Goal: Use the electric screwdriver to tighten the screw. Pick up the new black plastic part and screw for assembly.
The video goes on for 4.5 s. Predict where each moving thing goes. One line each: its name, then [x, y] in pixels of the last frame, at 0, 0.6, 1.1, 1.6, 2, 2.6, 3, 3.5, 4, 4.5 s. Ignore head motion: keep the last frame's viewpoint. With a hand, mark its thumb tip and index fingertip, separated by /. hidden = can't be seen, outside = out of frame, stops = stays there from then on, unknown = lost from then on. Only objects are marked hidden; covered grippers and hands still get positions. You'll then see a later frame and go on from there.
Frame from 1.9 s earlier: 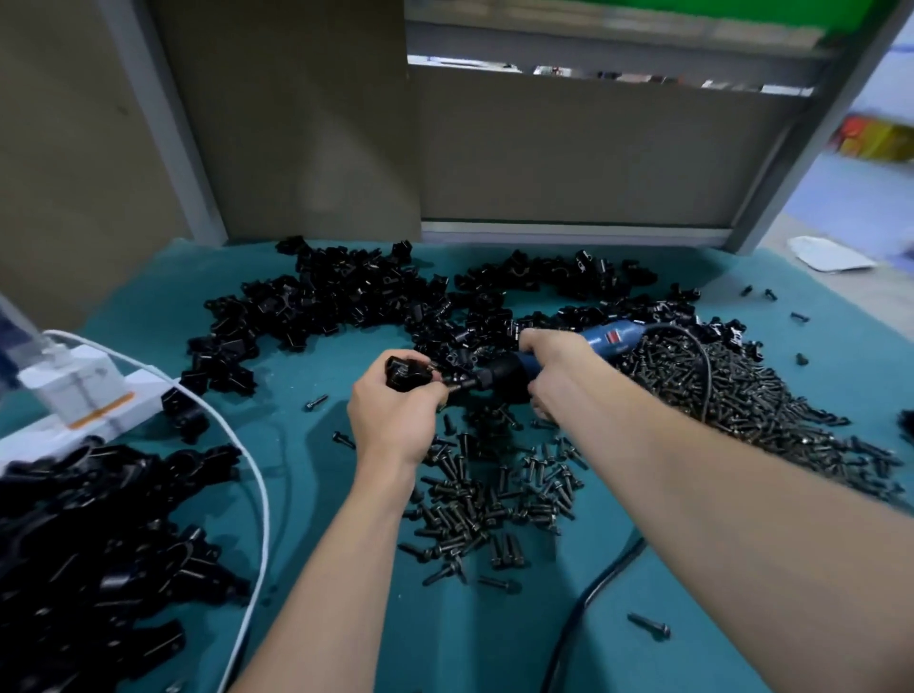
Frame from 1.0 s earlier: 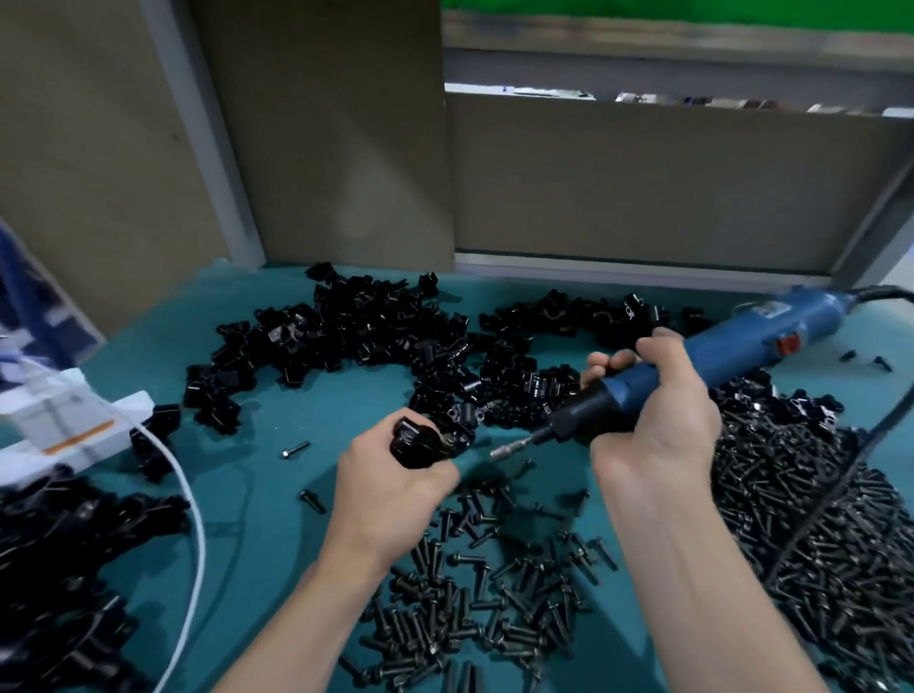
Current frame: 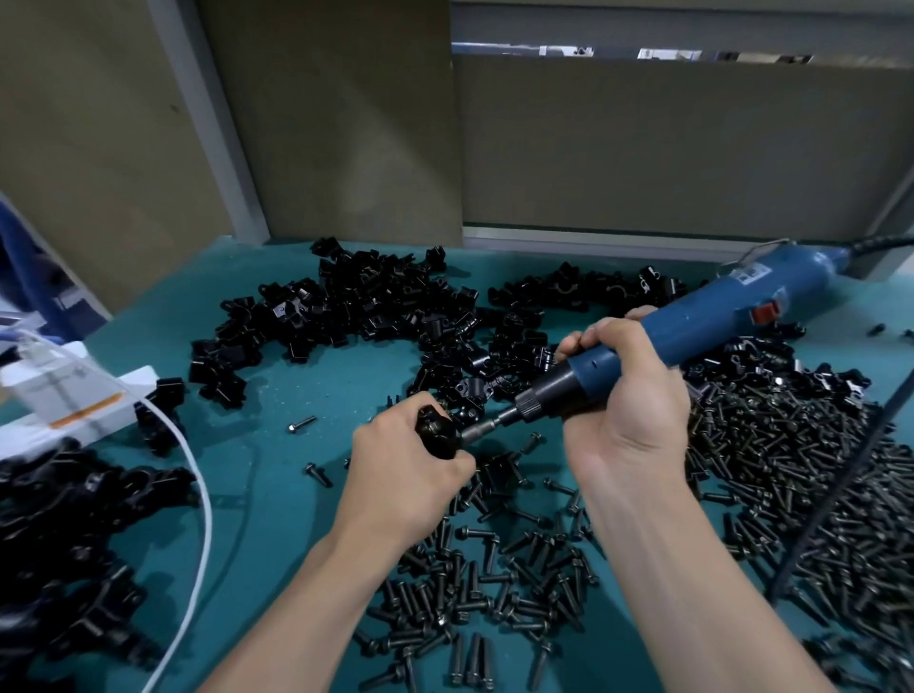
blue electric screwdriver: [671, 336] [668, 334] [669, 338] [679, 309] [679, 342] [671, 370] [667, 385] [612, 382] [585, 394] [585, 394]
black plastic clamp assembly: [438, 432] [434, 430] [434, 430] [439, 433] [455, 436] [463, 429] [423, 413] [351, 383] [408, 388] [450, 397]
left hand: [457, 458]/[445, 452] [452, 453]/[445, 446] [455, 453]/[449, 442] [467, 464]/[458, 440] [481, 470]/[476, 440] [475, 437]/[461, 428] [428, 435]/[429, 424] [371, 414]/[372, 368] [438, 410]/[429, 359] [446, 426]/[458, 356]
right hand: [580, 329]/[621, 313] [576, 329]/[614, 317] [574, 333]/[612, 322] [571, 326]/[604, 293] [614, 349]/[620, 315] [621, 349]/[617, 340] [622, 350]/[617, 354] [561, 394]/[572, 380] [428, 402]/[431, 386] [444, 430]/[442, 371]

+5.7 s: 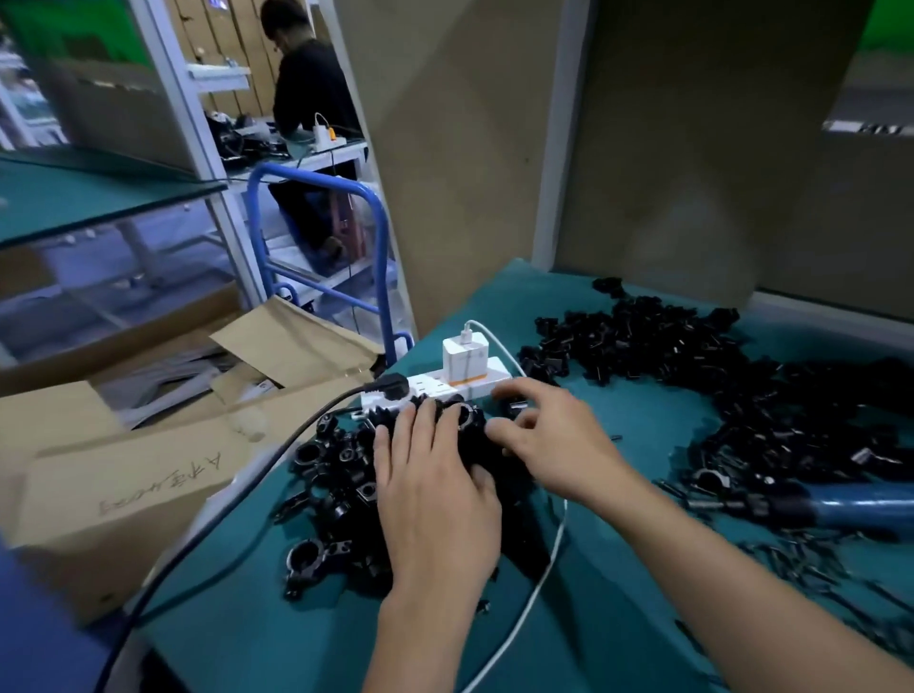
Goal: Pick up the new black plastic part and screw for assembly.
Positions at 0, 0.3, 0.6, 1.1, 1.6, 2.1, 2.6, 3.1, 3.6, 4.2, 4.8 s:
black plastic clamp body: hidden hidden hidden [701, 430] [731, 417] [812, 438] [859, 444] [814, 434] [707, 393] [684, 421] [788, 442]
black plastic clamp cap: hidden hidden hidden hidden hidden hidden hidden hidden hidden [763, 453] [827, 444]
left hand: [474, 462]/[452, 400] [616, 450]/[593, 388] [677, 440]/[678, 405] [695, 438]/[709, 416] [712, 412]/[739, 396] [789, 440]/[825, 437] [871, 466]/[870, 408] [870, 440]/[863, 450] [698, 392]/[736, 382] [702, 433]/[698, 418] [795, 484]/[791, 473]
right hand: [486, 424]/[488, 406] [638, 396]/[635, 384] [710, 403]/[755, 384] [713, 433]/[688, 413] [773, 435]/[770, 426] [787, 474]/[798, 413] [838, 454]/[851, 446] [838, 468]/[836, 422] [813, 460]/[775, 443] [782, 446]/[778, 446] [835, 453]/[847, 429]

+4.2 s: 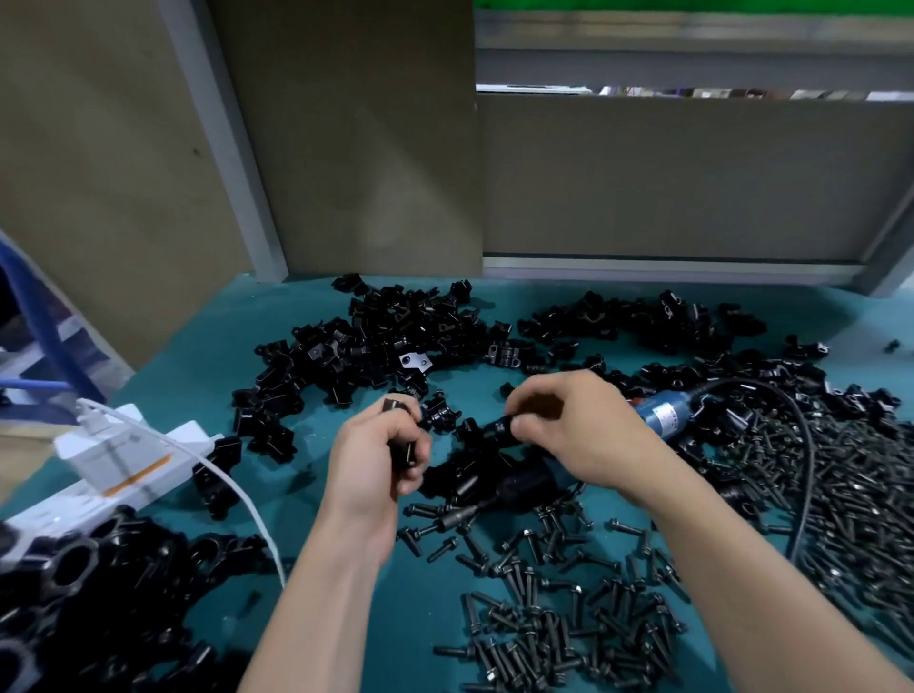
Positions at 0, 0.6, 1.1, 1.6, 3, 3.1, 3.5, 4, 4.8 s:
black plastic clamp body: [401, 436] [501, 422] [408, 427] [419, 410] [518, 414] [527, 420] [535, 413] [531, 413] [529, 512]
black plastic clamp cap: [496, 432] [531, 411] [536, 424] [529, 406] [539, 431] [546, 434] [552, 423] [545, 423] hidden
left hand: [422, 443]/[417, 426] [516, 466]/[510, 455] [426, 432]/[427, 428] [448, 449]/[440, 437] [529, 471]/[551, 404] [536, 475]/[566, 406] [540, 450]/[551, 386] [551, 457]/[563, 425] [542, 514]/[553, 489]
right hand: [510, 418]/[505, 421] [541, 416]/[541, 391] [530, 426]/[509, 404] [538, 413]/[521, 369] [540, 442]/[521, 415] [540, 450]/[526, 418] [547, 445]/[543, 412] [530, 449]/[534, 423] [527, 577]/[537, 541]

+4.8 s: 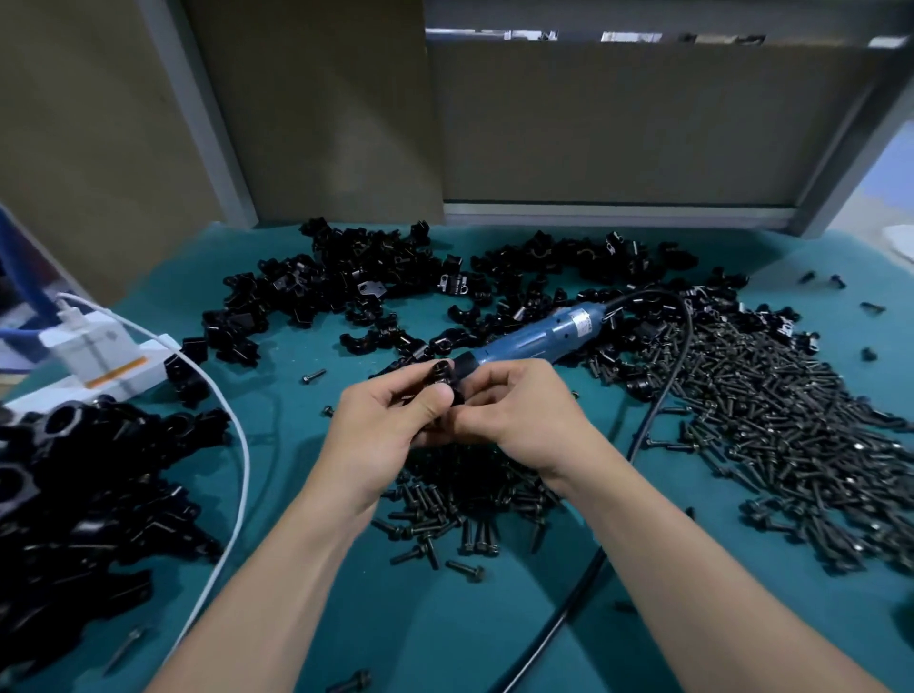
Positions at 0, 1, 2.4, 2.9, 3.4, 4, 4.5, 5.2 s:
black plastic clamp body: [441, 380] [433, 385] [444, 390] [456, 394] [444, 394] [452, 395] stops
left hand: [452, 382]/[460, 360] [432, 383]/[446, 366] [466, 380]/[474, 355] [478, 397]/[470, 353] [466, 397]/[453, 359] [478, 389]/[486, 361] [457, 396]/[456, 365] [464, 399]/[459, 367]
right hand: [436, 427]/[451, 409] [478, 449]/[500, 448] [472, 373]/[469, 373] [480, 357]/[501, 415] [470, 386]/[471, 391] [470, 375]/[488, 412] [471, 383]/[472, 406] [471, 381]/[479, 413]

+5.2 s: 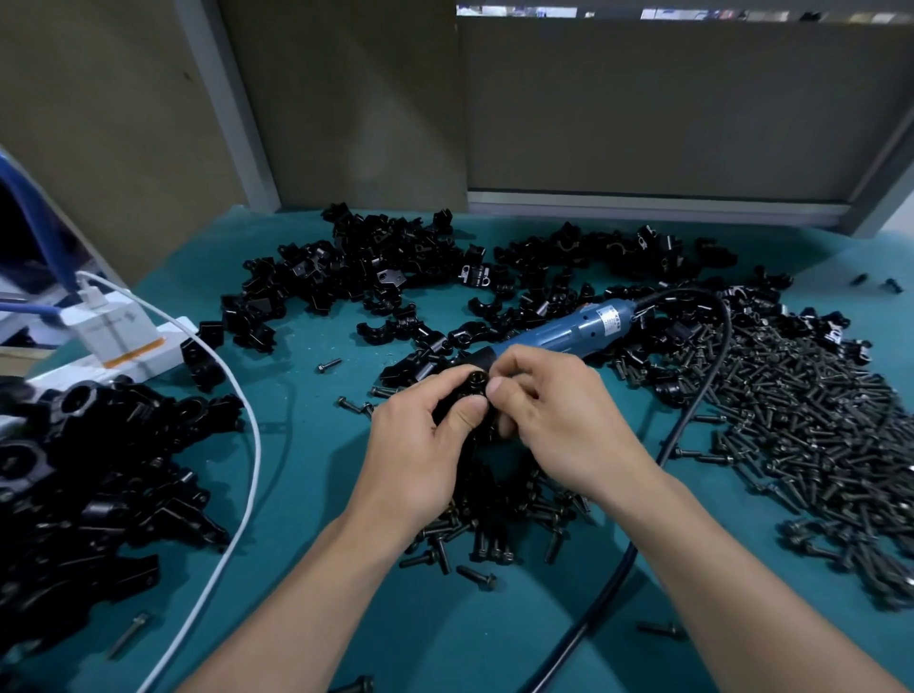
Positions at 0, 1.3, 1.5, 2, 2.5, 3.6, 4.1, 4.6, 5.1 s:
black plastic clamp body: [468, 393] [425, 387] [422, 379] [431, 381] [455, 392] [451, 393] [452, 390] [454, 403] [460, 402]
dark metal screw: hidden hidden hidden hidden [499, 390] [482, 394] stops
left hand: [481, 394]/[478, 359] [415, 358]/[434, 372] [454, 386]/[449, 373] [464, 398]/[453, 372] [490, 415]/[481, 371] [495, 423]/[481, 380] [489, 420]/[485, 383] [491, 433]/[488, 395] [491, 431]/[491, 390]
right hand: [490, 375]/[497, 409] [592, 468]/[576, 449] [570, 468]/[566, 455] [544, 457]/[522, 448] [505, 388]/[505, 373] [483, 392]/[501, 407] [485, 394]/[495, 405] [484, 384]/[513, 431] [487, 382]/[514, 429]

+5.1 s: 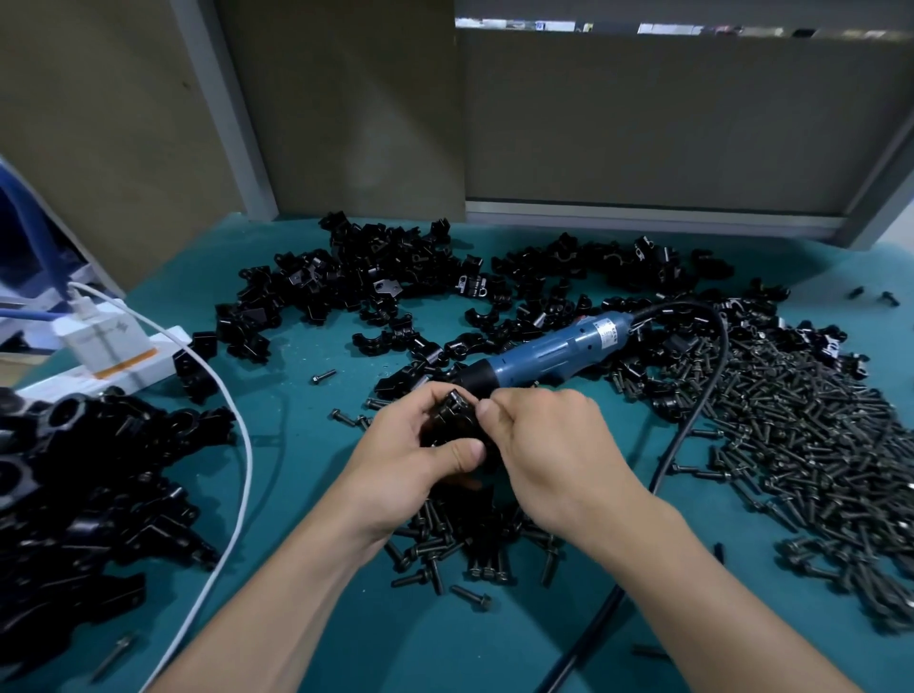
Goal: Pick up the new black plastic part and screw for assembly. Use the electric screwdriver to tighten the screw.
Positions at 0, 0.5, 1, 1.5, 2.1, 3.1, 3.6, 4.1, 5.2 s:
blue electric screwdriver: [536, 359] [536, 359] [536, 359] [536, 359] [536, 359] [573, 348] [630, 291] [642, 296] [632, 298]
black plastic clamp body: [453, 419] [450, 417] [460, 422] [457, 417] [420, 398] [373, 388] [426, 399] [430, 402] [425, 410]
left hand: [485, 448]/[485, 407] [481, 447]/[478, 408] [490, 454]/[490, 413] [487, 452]/[485, 410] [449, 412]/[449, 392] [408, 393]/[398, 371] [453, 415]/[454, 400] [458, 419]/[457, 402] [453, 422]/[448, 407]
right hand: [481, 398]/[507, 446] [487, 408]/[500, 428] [494, 409]/[510, 445] [491, 406]/[506, 438] [533, 376]/[529, 414] [568, 317]/[582, 331] [590, 268]/[616, 274] [591, 278]/[620, 279] [575, 285]/[604, 286]

